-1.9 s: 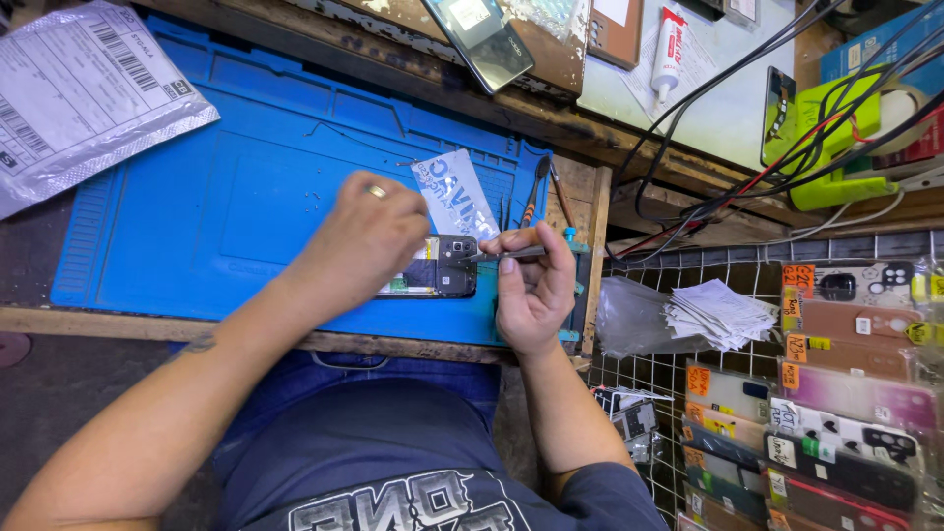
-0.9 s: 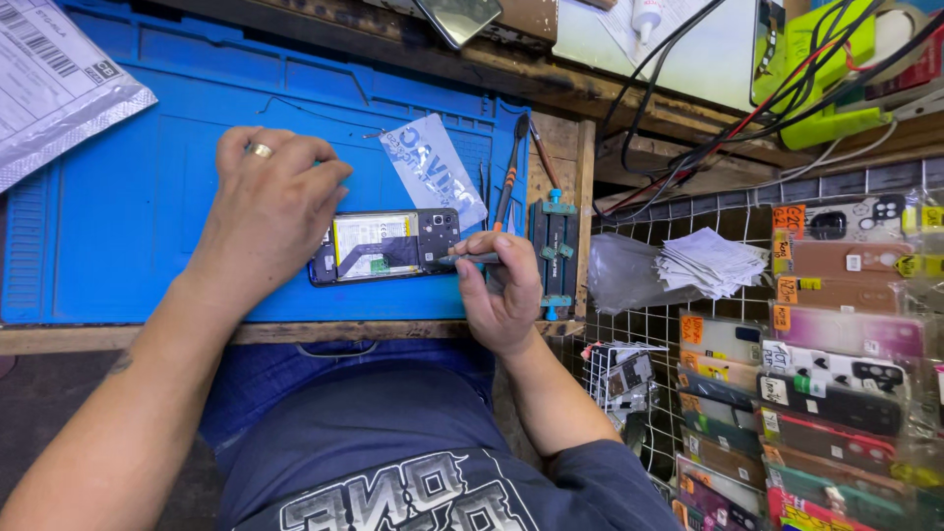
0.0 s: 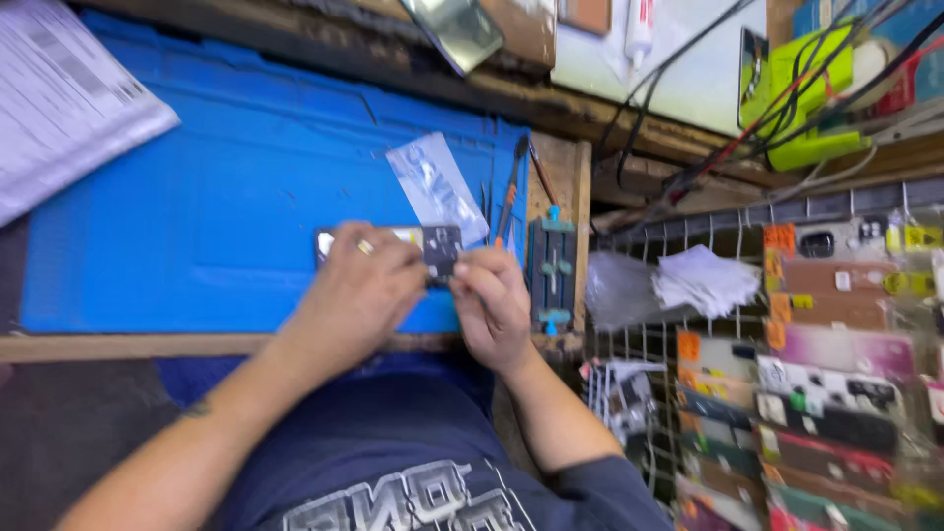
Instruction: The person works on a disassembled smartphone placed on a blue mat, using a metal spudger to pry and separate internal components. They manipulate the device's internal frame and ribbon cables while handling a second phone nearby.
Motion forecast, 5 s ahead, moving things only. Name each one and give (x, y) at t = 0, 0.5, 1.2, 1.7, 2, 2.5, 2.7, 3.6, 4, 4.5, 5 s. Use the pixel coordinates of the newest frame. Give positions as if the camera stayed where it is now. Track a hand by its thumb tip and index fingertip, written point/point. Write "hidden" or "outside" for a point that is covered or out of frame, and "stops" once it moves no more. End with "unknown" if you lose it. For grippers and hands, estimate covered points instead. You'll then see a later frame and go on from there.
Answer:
black smartphone with exposed internals: (391, 255) (353, 254) (342, 216) (352, 230) (365, 229) (369, 232) (366, 232) (362, 237) (391, 267) stops
slim gray metal precision screwdriver: (466, 276) hidden hidden hidden hidden hidden hidden (453, 244) (468, 247) (449, 240) (492, 260)
left hand: (418, 299)/(421, 283) (390, 298)/(393, 286) (386, 262)/(394, 241) (396, 275)/(400, 255) (401, 270)/(404, 257) (408, 269)/(412, 251) (406, 266)/(413, 247) (408, 274)/(397, 263) (297, 164)/(284, 164) (268, 161)/(258, 158) (298, 172)/(286, 177)
right hand: (458, 284)/(458, 267) (406, 289)/(416, 265) (405, 240)/(415, 214) (416, 250)/(421, 227) (415, 261)/(430, 238) (418, 267)/(435, 243) (426, 257)/(432, 234) (461, 249)/(492, 219) (465, 252)/(497, 220) (443, 247)/(467, 210) (478, 261)/(516, 240)

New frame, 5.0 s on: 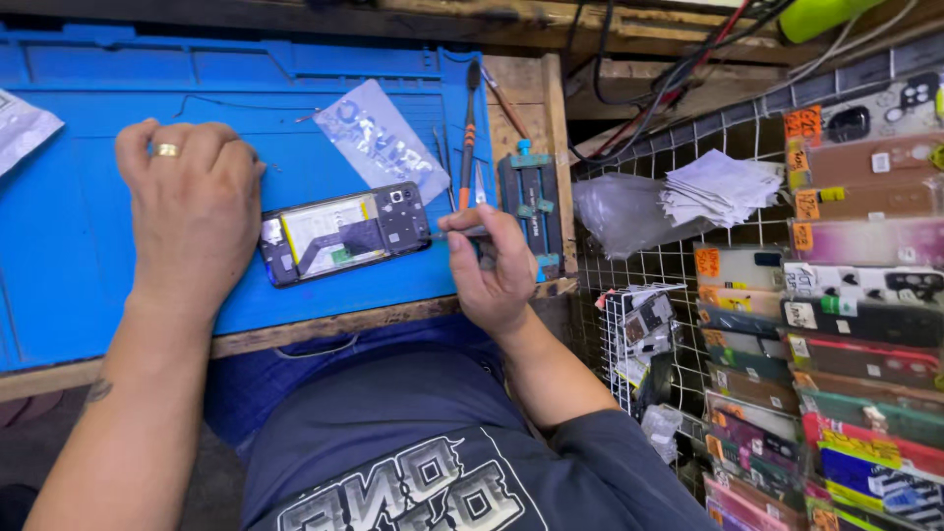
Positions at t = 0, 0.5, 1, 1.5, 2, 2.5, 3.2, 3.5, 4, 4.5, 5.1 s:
black smartphone with exposed internals: (344, 233) (344, 233) (344, 233) (344, 233) (344, 233) (344, 233) (344, 233) (344, 233) (366, 248) (366, 260) (366, 260)
slim gray metal precision screwdriver: (466, 232) (486, 259) (486, 246) (460, 251) (473, 249) (470, 247) (473, 246) (469, 240) (471, 248) (486, 219) (467, 239)
left hand: (255, 173)/(243, 180) (295, 196)/(290, 200) (295, 193)/(291, 195) (294, 192)/(291, 194) (291, 199)/(282, 195) (314, 210)/(299, 202) (334, 214)/(326, 194) (357, 230)/(352, 206) (414, 266)/(410, 248) (304, 206)/(311, 199) (324, 231)/(324, 216)
right hand: (455, 236)/(485, 205) (476, 263)/(503, 234) (478, 249)/(503, 218) (455, 252)/(462, 226) (464, 249)/(471, 228) (462, 247)/(471, 224) (466, 243)/(473, 215) (474, 247)/(479, 212) (476, 258)/(495, 221) (494, 225)/(512, 188) (476, 247)/(485, 211)

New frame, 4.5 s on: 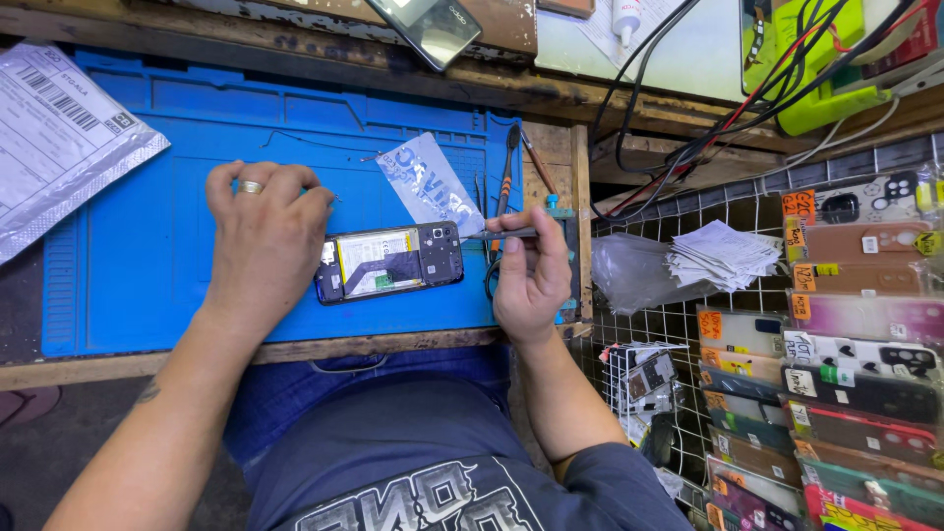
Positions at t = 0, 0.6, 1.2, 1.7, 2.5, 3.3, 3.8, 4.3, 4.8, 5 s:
slim gray metal precision screwdriver: (504, 235) (484, 252) (477, 247) (471, 243) (471, 243) (477, 244) (476, 242) (498, 238) (506, 237) (483, 232)
left hand: (321, 209)/(328, 202) (340, 235)/(341, 219) (419, 237)/(415, 222) (409, 233)/(402, 222) (399, 224)/(397, 208) (398, 223)/(394, 208) (394, 219)/(391, 201) (375, 213)/(370, 190) (391, 230)/(388, 224) (339, 187)/(336, 181)
right hand: (510, 240)/(534, 206) (491, 261)/(504, 226) (475, 250)/(488, 221) (471, 243)/(478, 221) (469, 250)/(473, 224) (474, 244)/(486, 213) (472, 248)/(485, 212) (486, 247)/(525, 210) (484, 247)/(530, 213) (472, 242)/(506, 202)

